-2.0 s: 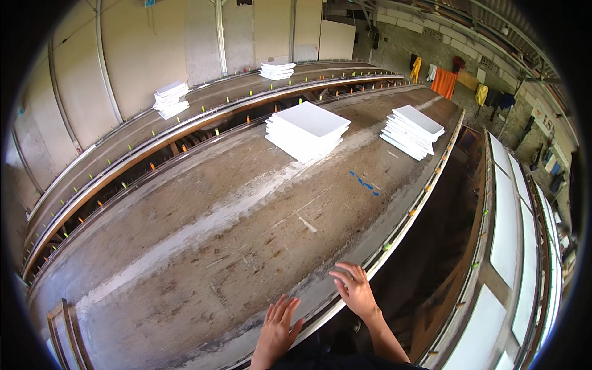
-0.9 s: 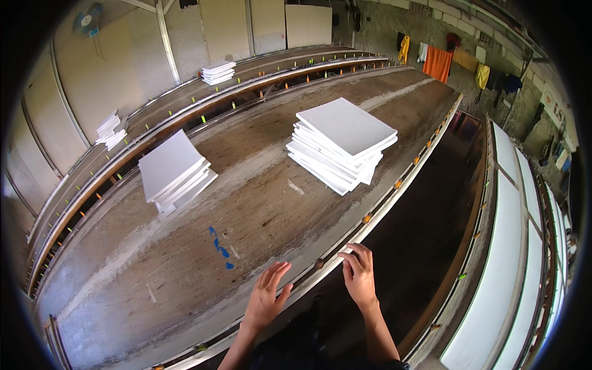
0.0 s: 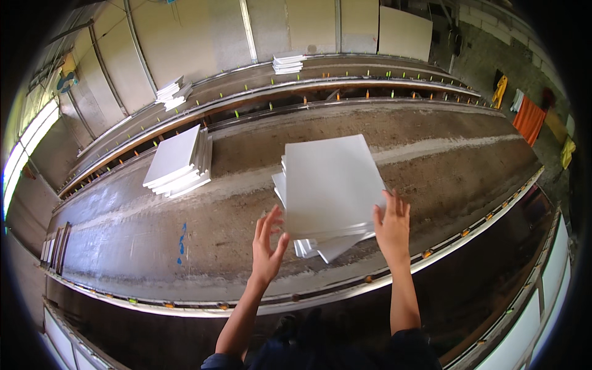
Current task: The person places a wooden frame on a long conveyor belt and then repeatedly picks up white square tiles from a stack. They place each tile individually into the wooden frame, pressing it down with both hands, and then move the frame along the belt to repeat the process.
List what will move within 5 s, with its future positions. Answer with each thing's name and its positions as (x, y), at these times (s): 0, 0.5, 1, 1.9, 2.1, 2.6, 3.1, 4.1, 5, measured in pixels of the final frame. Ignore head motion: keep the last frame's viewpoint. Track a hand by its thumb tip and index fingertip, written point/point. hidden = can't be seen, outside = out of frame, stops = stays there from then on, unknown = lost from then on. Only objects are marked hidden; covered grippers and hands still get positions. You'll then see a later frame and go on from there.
white square tile: (331, 184) (330, 179) (258, 173) (163, 241) (151, 248) (103, 259) (99, 252) (75, 255) (65, 246)
left hand: (288, 232)/(278, 209) (285, 226)/(276, 207) (224, 240)/(209, 218) (141, 280)/(138, 272) (137, 284)/(130, 277) (97, 290)/(93, 286) (89, 279)/(85, 275) (69, 275)/(67, 272) (58, 261)/(57, 256)
right hand: (379, 208)/(386, 192) (370, 215)/(387, 189) (315, 222)/(349, 183) (181, 253)/(188, 240) (169, 255)/(177, 246) (112, 263)/(117, 255) (106, 258)/(113, 253) (78, 261)/(82, 255) (67, 253)/(71, 246)

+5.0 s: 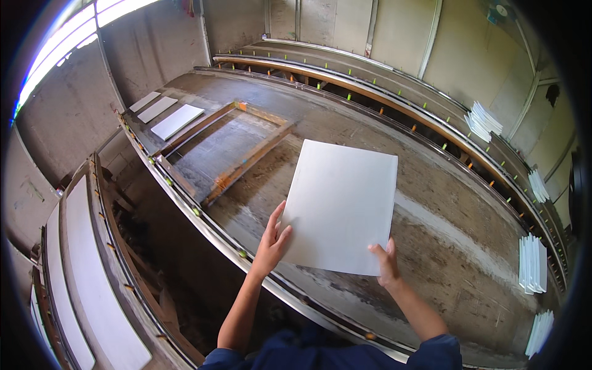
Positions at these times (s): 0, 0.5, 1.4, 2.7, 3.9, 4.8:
white square tile: (339, 206) (300, 187) (228, 139) (229, 153) (227, 158) (219, 152)
left hand: (292, 227)/(284, 202) (255, 199)/(252, 180) (201, 154)/(203, 136) (204, 141)/(208, 136) (204, 145)/(205, 143) (204, 151)/(207, 145)
right hand: (369, 245)/(373, 228) (336, 214)/(344, 201) (260, 162)/(273, 159) (238, 160)/(257, 160) (238, 163)/(255, 163) (237, 165)/(248, 161)

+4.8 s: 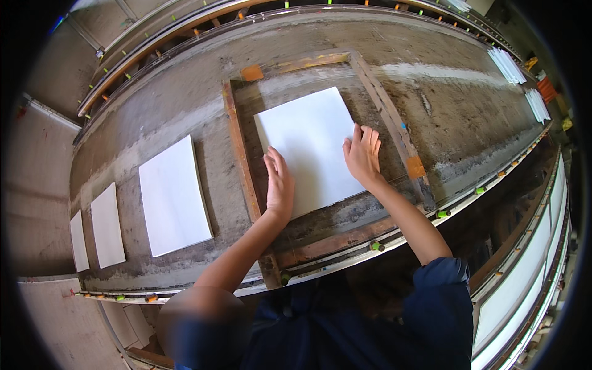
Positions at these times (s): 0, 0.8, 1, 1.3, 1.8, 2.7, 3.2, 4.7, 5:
wooden frame: (324, 165) (324, 165) (324, 165) (324, 165) (324, 165) (324, 165) (324, 165) (407, 113) (414, 125)
left hand: (275, 175)/(268, 165) (311, 147)/(284, 122) (305, 126)/(279, 104) (284, 93)/(248, 86) (291, 133)/(258, 116) (307, 135)/(269, 116) (289, 122)/(255, 100) (359, 131)/(355, 103) (371, 142)/(369, 115)
right hand: (347, 141)/(357, 125) (319, 151)/(310, 127) (307, 128)/(295, 108) (301, 98)/(299, 79) (327, 113)/(329, 92) (319, 130)/(322, 102) (337, 108)/(336, 92) (440, 113)/(445, 99) (447, 123)/(452, 110)

